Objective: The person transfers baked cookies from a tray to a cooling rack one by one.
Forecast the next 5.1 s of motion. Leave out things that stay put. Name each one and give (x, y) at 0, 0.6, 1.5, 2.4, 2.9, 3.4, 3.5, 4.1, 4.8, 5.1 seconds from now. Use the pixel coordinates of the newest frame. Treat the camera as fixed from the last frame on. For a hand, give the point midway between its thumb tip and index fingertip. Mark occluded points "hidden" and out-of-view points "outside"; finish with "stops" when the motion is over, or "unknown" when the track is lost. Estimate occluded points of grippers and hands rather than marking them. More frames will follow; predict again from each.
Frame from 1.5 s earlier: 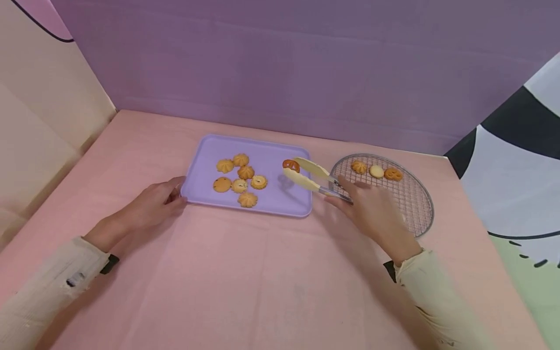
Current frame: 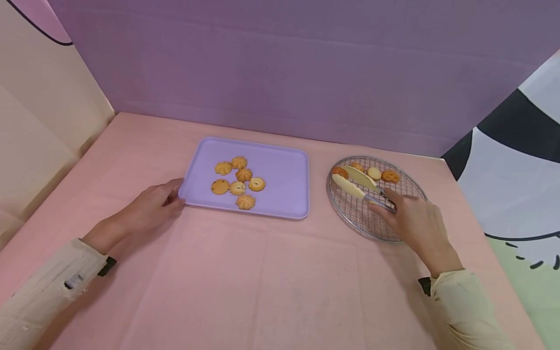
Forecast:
metal tongs with cream tips: (368, 193) (369, 193) (364, 194) (330, 202) (309, 196) (300, 193) (299, 193) (290, 192) stops
right hand: (383, 200) (383, 202) (376, 202) (342, 202) (324, 201) (313, 197) (311, 196) (300, 195) stops

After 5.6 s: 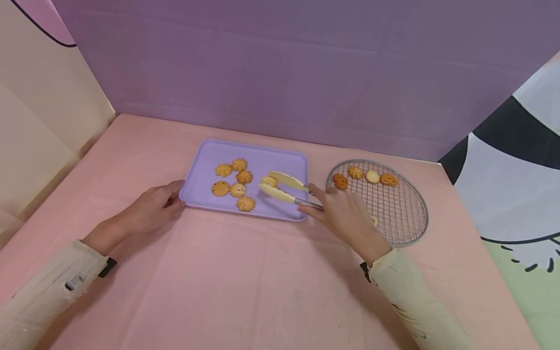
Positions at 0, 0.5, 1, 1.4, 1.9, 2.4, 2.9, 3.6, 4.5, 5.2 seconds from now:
metal tongs with cream tips: (302, 195) (314, 197) (330, 200) (344, 203) (365, 203) (379, 203) (390, 202) (389, 204) (384, 201) (354, 200)
pale speckled cookie: (269, 182) (280, 183) (294, 184) (308, 185) (331, 183) (348, 182) (359, 183) (360, 186) hidden (359, 187)
right hand: (313, 198) (325, 202) (338, 203) (353, 206) (374, 207) (389, 207) (399, 206) (396, 208) (392, 204) (368, 205)

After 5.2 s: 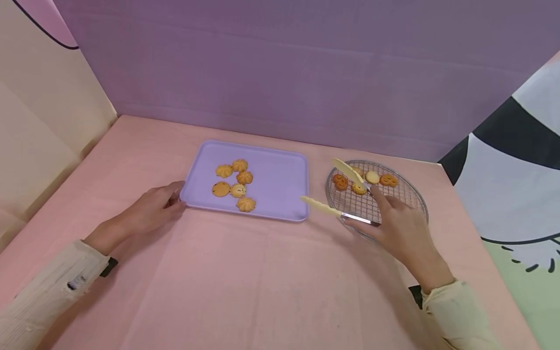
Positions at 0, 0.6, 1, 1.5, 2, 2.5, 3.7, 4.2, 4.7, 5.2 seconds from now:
metal tongs with cream tips: (353, 200) (333, 208) (311, 205) (298, 202) (283, 203) (288, 206) (317, 201) (343, 206) (370, 206) (391, 208)
golden swirl cookie: (246, 204) (246, 204) (246, 204) (246, 204) (247, 202) (256, 197) (279, 186) (304, 186) (330, 183) (353, 184)
right hand: (368, 205) (346, 209) (327, 209) (312, 207) (299, 209) (307, 213) (329, 207) (352, 208) (379, 210) (400, 212)

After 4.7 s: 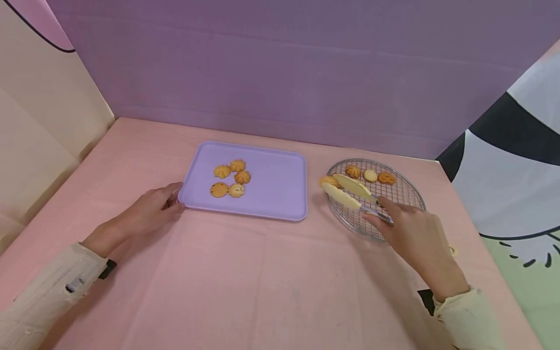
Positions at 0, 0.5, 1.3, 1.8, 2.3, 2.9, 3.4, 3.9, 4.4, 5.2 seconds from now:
metal tongs with cream tips: (367, 203) (389, 205) (409, 205) (412, 206) (413, 206) (407, 202) (394, 201) (382, 201) (363, 201) (310, 193)
golden swirl cookie: (328, 182) (351, 182) (372, 184) (377, 186) stops
right hand: (377, 208) (398, 209) (417, 210) (420, 211) (422, 214) (416, 210) (405, 204) (394, 207) (375, 206) (324, 199)

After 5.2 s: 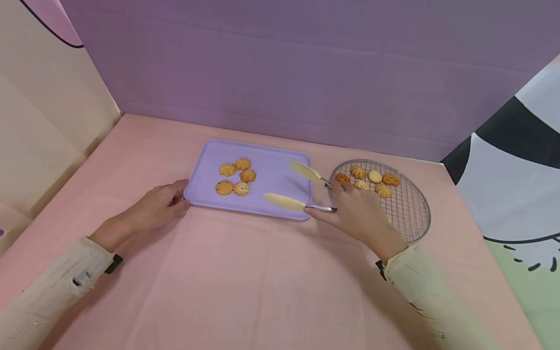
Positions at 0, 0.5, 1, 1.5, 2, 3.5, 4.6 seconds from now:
metal tongs with cream tips: (315, 193) (290, 187) (276, 180) (280, 178) (275, 175) (290, 178) (358, 197)
golden-brown swirl cookie: (248, 175) (248, 175) (248, 175) (254, 168) (256, 165) (259, 161) (324, 172)
pale speckled cookie: (242, 189) (242, 189) (242, 189) (247, 182) (249, 180) (256, 182) (256, 182)
right hand: (329, 199) (306, 195) (290, 190) (293, 185) (290, 181) (305, 187) (366, 206)

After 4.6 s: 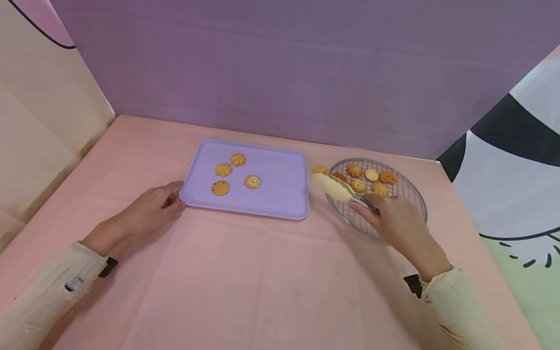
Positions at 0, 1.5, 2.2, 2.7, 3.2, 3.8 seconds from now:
metal tongs with cream tips: (354, 196) (427, 210) (436, 207) (437, 205) (405, 200) (354, 202)
golden-brown swirl cookie: (320, 171) (401, 194) (405, 195) stops
right hand: (363, 205) (435, 217) (450, 220) (444, 218) (413, 213) (366, 203)

